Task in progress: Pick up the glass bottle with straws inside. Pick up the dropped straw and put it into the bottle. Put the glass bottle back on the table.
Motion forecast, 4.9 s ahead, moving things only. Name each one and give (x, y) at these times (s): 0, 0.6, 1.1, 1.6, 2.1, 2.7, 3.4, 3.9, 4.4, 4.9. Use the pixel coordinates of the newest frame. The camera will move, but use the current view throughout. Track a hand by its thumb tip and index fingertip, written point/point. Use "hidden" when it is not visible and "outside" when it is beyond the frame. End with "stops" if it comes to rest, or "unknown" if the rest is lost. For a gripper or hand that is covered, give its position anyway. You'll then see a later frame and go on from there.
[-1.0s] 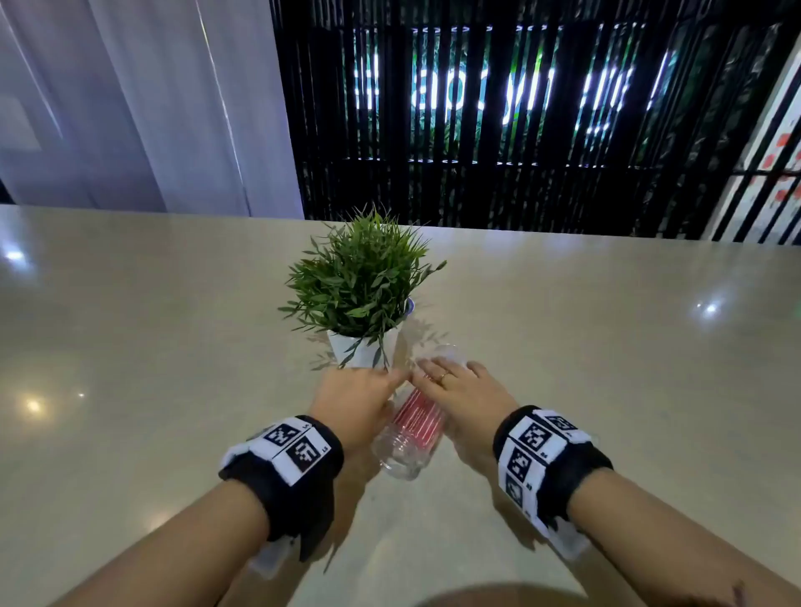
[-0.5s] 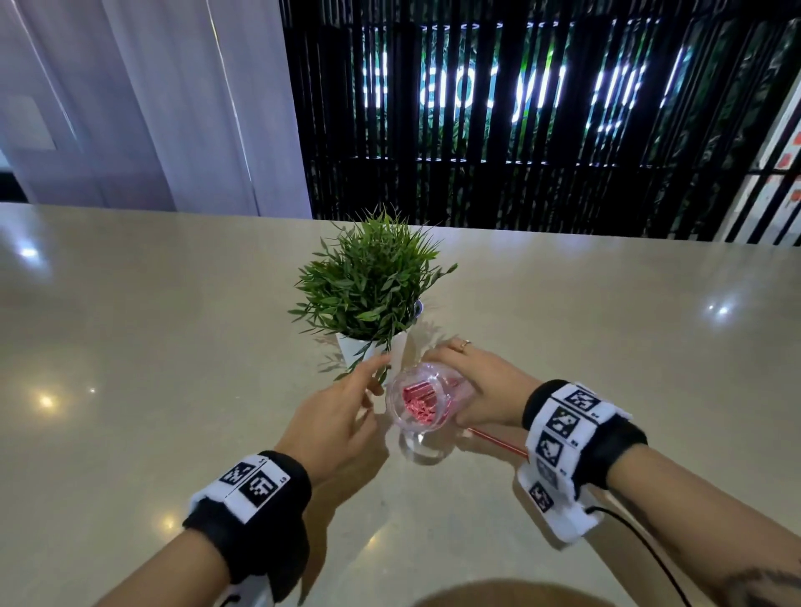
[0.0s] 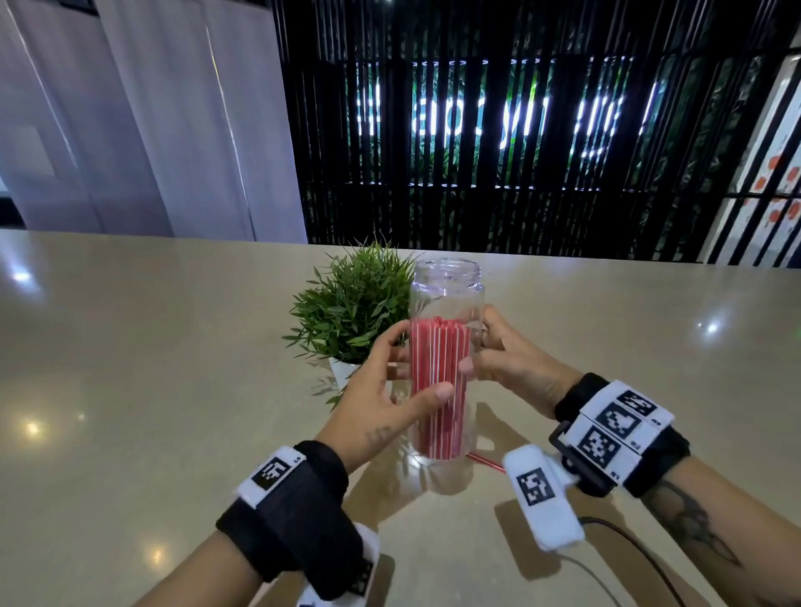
clear glass bottle with red straws: (442, 363) (406, 372) (420, 391) (417, 400) (417, 393) (428, 381) (418, 368) (433, 390) (474, 383) (496, 363)
red and white striped straw: (498, 467) (498, 467) (498, 467) (502, 471) (506, 356) (459, 216) hidden hidden hidden hidden
left hand: (455, 393)/(418, 313) (440, 386)/(413, 335) (452, 402)/(426, 359) (449, 412)/(420, 364) (452, 405)/(420, 362) (462, 407)/(433, 349) (450, 394)/(422, 339) (470, 412)/(439, 349) (480, 424)/(462, 350) (471, 409)/(472, 344)
right hand: (459, 371)/(452, 328) (504, 454)/(504, 434) (508, 470)/(506, 459) (504, 471)/(504, 478) (501, 345)/(499, 339) (453, 212)/(472, 204) (492, 180)/(498, 189) (432, 410)/(444, 355) (466, 399)/(475, 359) (500, 388)/(498, 354)

